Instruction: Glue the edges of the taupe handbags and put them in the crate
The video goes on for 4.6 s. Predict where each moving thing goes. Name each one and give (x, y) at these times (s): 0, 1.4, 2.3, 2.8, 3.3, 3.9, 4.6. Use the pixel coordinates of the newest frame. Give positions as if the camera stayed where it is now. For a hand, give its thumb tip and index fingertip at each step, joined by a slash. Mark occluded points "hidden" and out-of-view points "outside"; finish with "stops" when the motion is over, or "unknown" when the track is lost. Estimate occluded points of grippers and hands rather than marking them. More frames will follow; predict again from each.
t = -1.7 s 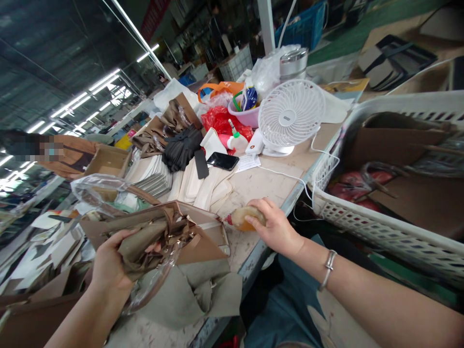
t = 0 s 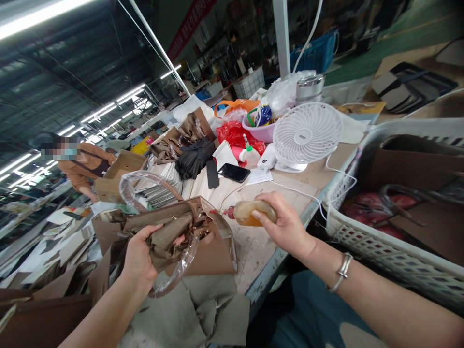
squeeze bottle of amber glue: (252, 213) (256, 206) (253, 202) (256, 198) (257, 208) (259, 220) (259, 226)
right hand: (256, 212)/(255, 204) (258, 205)/(259, 196) (254, 199)/(256, 190) (257, 196)/(259, 187) (258, 205)/(257, 195) (258, 217)/(254, 208) (259, 222)/(256, 213)

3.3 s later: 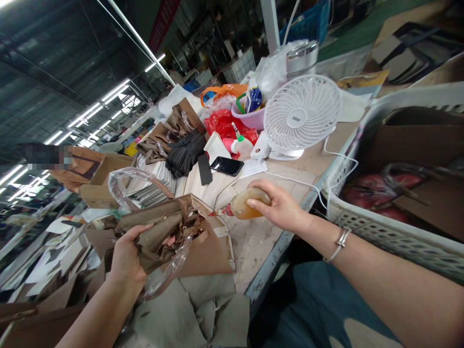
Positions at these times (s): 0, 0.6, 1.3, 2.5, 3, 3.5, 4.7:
taupe handbag with plastic-wrapped handles: (174, 239) (172, 238) (170, 239) (157, 318) (195, 306) (203, 294) (205, 299)
squeeze bottle of amber glue: (248, 204) (253, 215) (254, 222) (324, 228) (278, 194) (277, 186) (271, 195)
left hand: (155, 229)/(162, 221) (156, 229)/(163, 222) (156, 230)/(163, 223) outside outside/(209, 346) outside/(238, 324) outside/(229, 327)
right hand: (250, 200)/(248, 190) (252, 212)/(248, 202) (254, 218)/(250, 208) (346, 242)/(326, 241) (287, 201)/(285, 192) (279, 190)/(291, 182) (278, 210)/(282, 213)

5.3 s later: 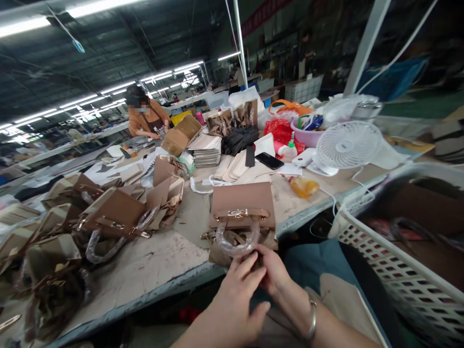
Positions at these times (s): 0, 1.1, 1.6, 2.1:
left hand: (258, 295)/(263, 270) (259, 249)/(261, 248) stops
right hand: (251, 243)/(247, 243) (264, 252)/(261, 249) (270, 262)/(260, 255) (268, 264)/(264, 259)

